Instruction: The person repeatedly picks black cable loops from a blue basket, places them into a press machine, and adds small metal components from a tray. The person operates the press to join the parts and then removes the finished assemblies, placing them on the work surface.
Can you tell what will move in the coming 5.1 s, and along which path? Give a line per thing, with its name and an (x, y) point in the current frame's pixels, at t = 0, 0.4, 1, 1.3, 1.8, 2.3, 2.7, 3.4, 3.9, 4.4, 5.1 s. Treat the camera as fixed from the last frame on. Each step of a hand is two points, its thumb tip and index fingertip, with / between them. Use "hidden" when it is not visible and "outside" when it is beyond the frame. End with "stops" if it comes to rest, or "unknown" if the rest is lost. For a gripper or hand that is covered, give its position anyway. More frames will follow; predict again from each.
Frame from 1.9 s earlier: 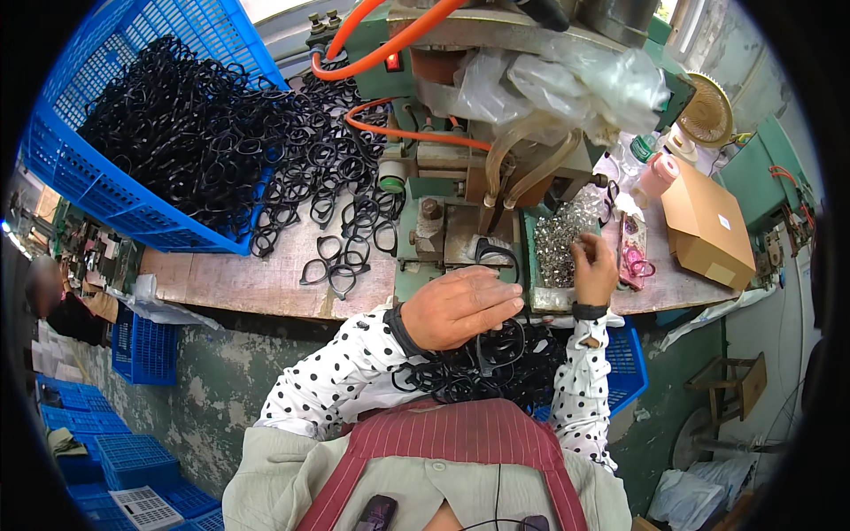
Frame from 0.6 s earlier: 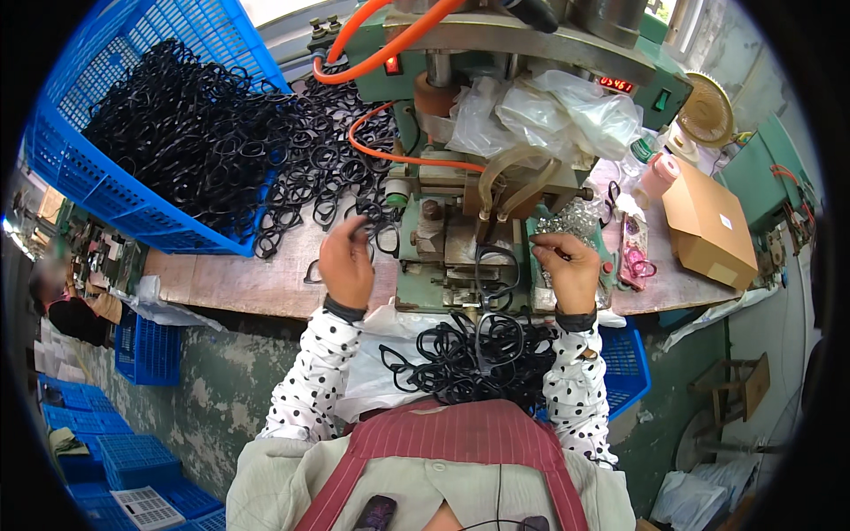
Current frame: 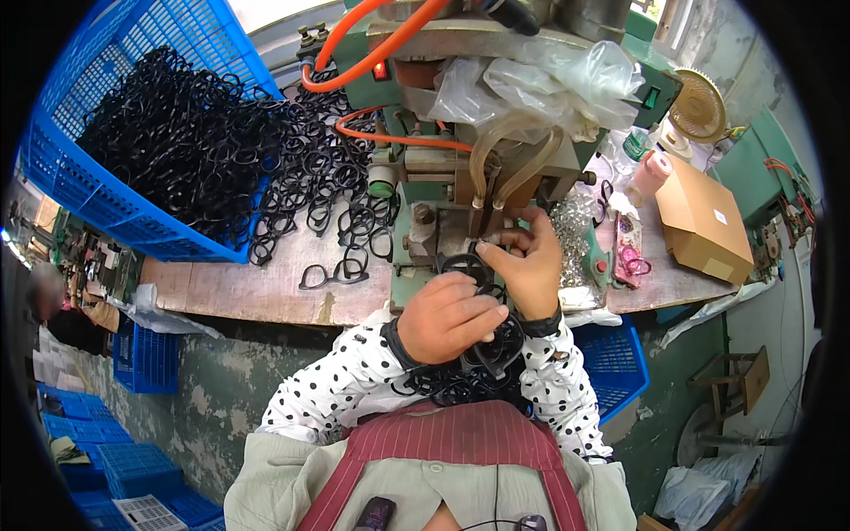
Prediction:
black eyeglass frame: (353, 234) (353, 234) (353, 234) (353, 233) (352, 233) (469, 301) (484, 331) (487, 310) (493, 308) (493, 308) hidden
black eyeglass frame: (332, 273) (332, 273) (332, 273) (332, 273) (332, 273) (332, 273) (332, 273) (332, 273) (334, 272) (334, 244) (478, 328)
left hand: (491, 334)/(505, 308) (479, 331)/(513, 316) (485, 337)/(508, 317) (368, 228)/(346, 218) (356, 227)/(355, 219) (479, 315)/(501, 291) (485, 343)/(508, 329) (482, 331)/(512, 313) (328, 286)/(320, 281) (324, 224)/(306, 204) (483, 341)/(504, 323)
right hand: (483, 246)/(508, 212) (543, 231)/(563, 209) (570, 257)/(573, 253) (570, 257)/(573, 250) (559, 245)/(558, 240) (491, 255)/(512, 228) (480, 241)/(511, 206) (564, 253)/(567, 251) (574, 252)/(575, 247) (538, 243)/(536, 232) (476, 242)/(504, 207)

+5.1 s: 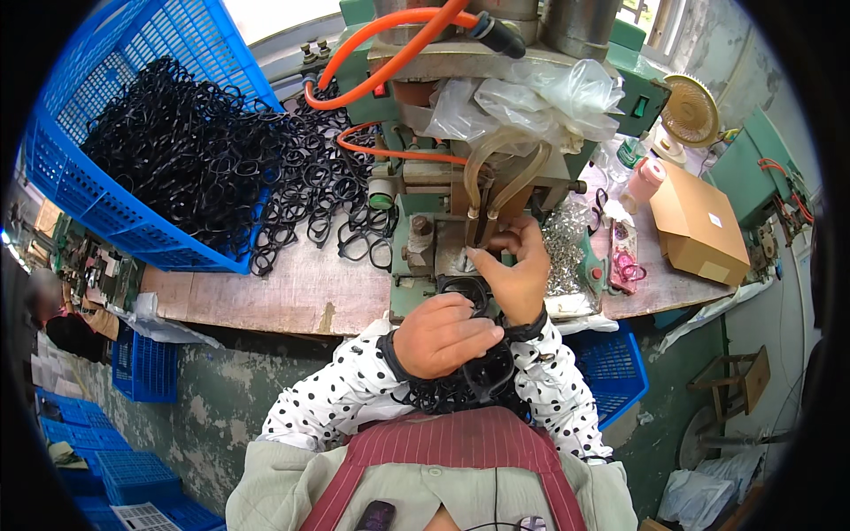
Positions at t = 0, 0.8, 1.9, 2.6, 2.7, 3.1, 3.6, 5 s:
black eyeglass frame: (475, 335) (488, 315) (490, 315) hidden hidden hidden hidden hidden
black eyeglass frame: (359, 236) (359, 236) (341, 253) (384, 201) (381, 191) (391, 215) (486, 316) (487, 317)
black eyeglass frame: hidden (377, 253) (377, 253) (377, 253) (377, 253) (377, 253) (377, 253) (419, 276)
left hand: (480, 347)/(500, 329) (484, 337)/(510, 318) (339, 253)/(339, 252) (384, 208)/(395, 198) (380, 204)/(391, 194) (404, 231)/(406, 212) (478, 324)/(504, 314) (432, 290)/(450, 278)
right hand: (473, 251)/(499, 216) (561, 262)/(567, 263) (569, 259)/(571, 257) (485, 263)/(488, 250) (473, 263)/(476, 252) (468, 258)/(470, 245) (575, 266)/(584, 259) (520, 255)/(518, 240)

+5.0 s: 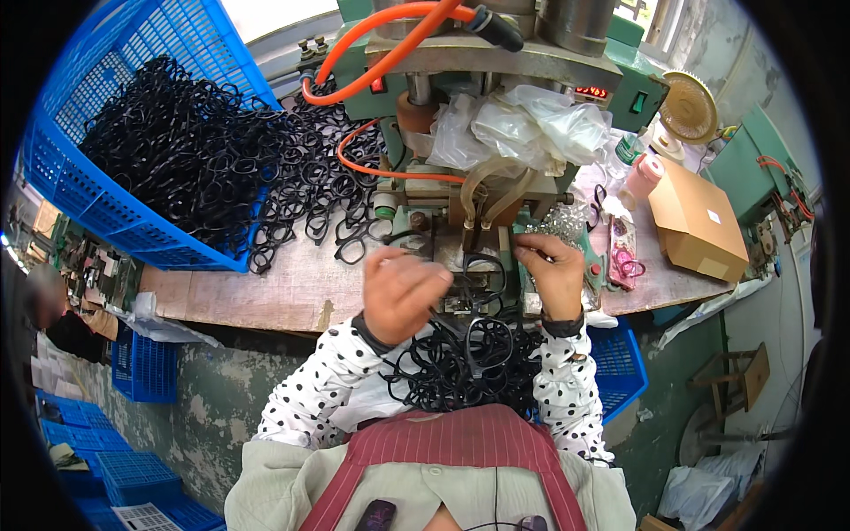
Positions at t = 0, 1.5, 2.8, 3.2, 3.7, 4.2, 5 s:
black eyeglass frame: (418, 272) (378, 197) (490, 310) (490, 310) (490, 310) hidden hidden
black eyeglass frame: hidden hidden hidden hidden (315, 260) (401, 275) (488, 309)
left hand: (432, 286)/(449, 274) (379, 208)/(393, 191) (383, 225)/(374, 202) (364, 246)/(376, 229) (314, 244)/(315, 234) (406, 286)/(419, 268) (479, 328)/(502, 311)
right hand: (519, 251)/(518, 236) (472, 247)/(501, 211) (566, 255)/(566, 250) (571, 255)/(569, 247) (522, 254)/(521, 244) (475, 246)/(506, 209) (557, 261)/(563, 262)

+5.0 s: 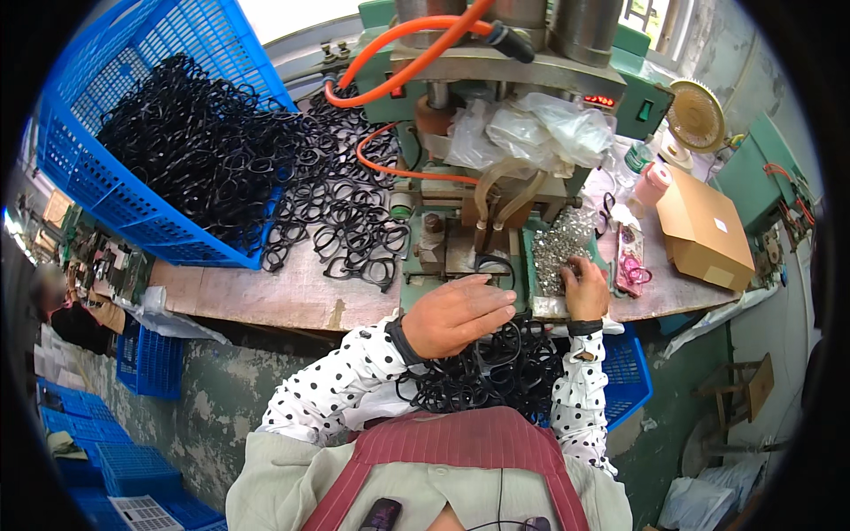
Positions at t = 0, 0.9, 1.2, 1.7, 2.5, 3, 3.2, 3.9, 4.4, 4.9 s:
black eyeglass frame: hidden (327, 235) (365, 245) (393, 200) (411, 215) (498, 313) (501, 312) (500, 313) (500, 313) hidden
black eyeglass frame: hidden hidden hidden hidden hidden hidden hidden hidden (374, 248) (422, 282)
left hand: (488, 329)/(511, 312) (316, 211)/(321, 215) (358, 241)/(348, 222) (390, 206)/(394, 197) (408, 222)/(407, 210) (489, 323)/(511, 308) (489, 325)/(511, 309) (390, 251)/(405, 236) (374, 243)/(369, 234) (427, 284)/(427, 274)
right hand: (566, 267)/(571, 267) (574, 260)/(574, 254) (549, 247)/(548, 241) (487, 252)/(508, 235) (488, 245)/(511, 234) (583, 268)/(589, 257) (568, 274)/(575, 272) (582, 265)/(582, 262) (554, 252)/(555, 245) (492, 251)/(513, 224)

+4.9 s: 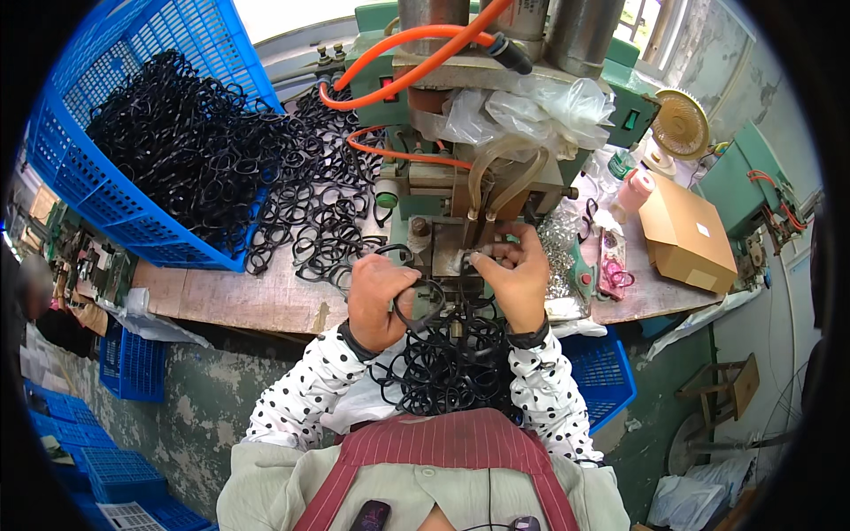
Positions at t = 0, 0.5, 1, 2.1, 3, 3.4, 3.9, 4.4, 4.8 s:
black eyeglass frame: (409, 285) (484, 317) (483, 315) (482, 316) hidden hidden hidden hidden hidden
black eyeglass frame: hidden hidden hidden (423, 284) (483, 316) stops
black eyeglass frame: hidden hidden hidden hidden hidden hidden hidden (328, 252) (337, 228)
left hand: (413, 287)/(413, 277) (475, 326)/(498, 311) (478, 333)/(493, 314) (429, 291)/(444, 271) (467, 332)/(504, 320) (469, 332)/(504, 322) (350, 268)/(339, 269) (338, 247)/(338, 251) (334, 233)/(322, 213)
right hand: (478, 255)/(498, 229) (551, 255)/(564, 243) (554, 264)/(557, 262) (504, 263)/(510, 247) (552, 261)/(564, 250) (541, 272)/(547, 269) (552, 267)/(556, 262) (534, 258)/(535, 251) (496, 262)/(501, 246)

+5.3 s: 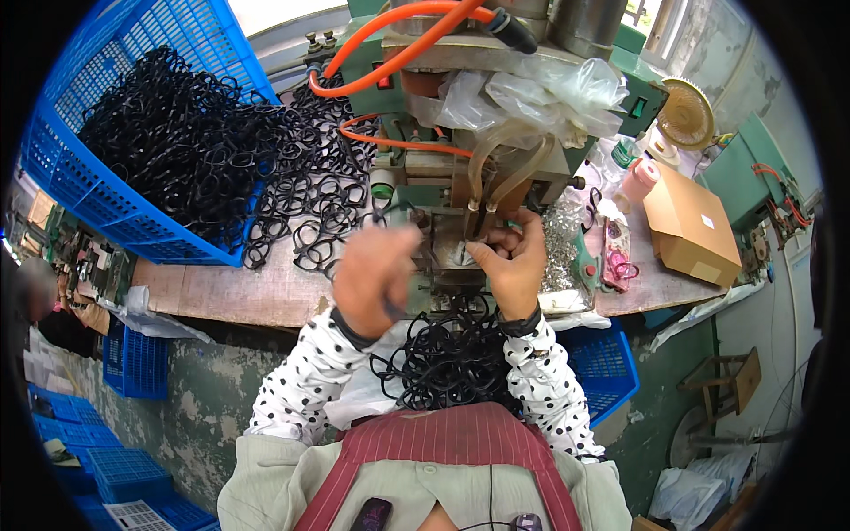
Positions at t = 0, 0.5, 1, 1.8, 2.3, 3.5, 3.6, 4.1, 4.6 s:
black eyeglass frame: (398, 262) (482, 307) (485, 309) (487, 307) (481, 309) hidden hidden hidden hidden
black eyeglass frame: hidden (332, 272) (332, 272) (339, 267) (360, 234) (487, 306) stops
left hand: (400, 251)/(406, 222) (475, 319)/(497, 303) (475, 320)/(500, 305) (348, 278)/(355, 273) (359, 241)/(356, 235) (481, 323)/(503, 305) (473, 329)/(489, 307) (354, 236)/(343, 235) (324, 221)/(319, 216)
right hand: (470, 244)/(500, 213) (536, 237)/(556, 217) (555, 262)/(560, 261) (563, 256)/(563, 251) (498, 255)/(500, 236) (551, 257)/(557, 256) (558, 256)/(563, 255) (559, 254)/(559, 253) (538, 248)/(536, 239)

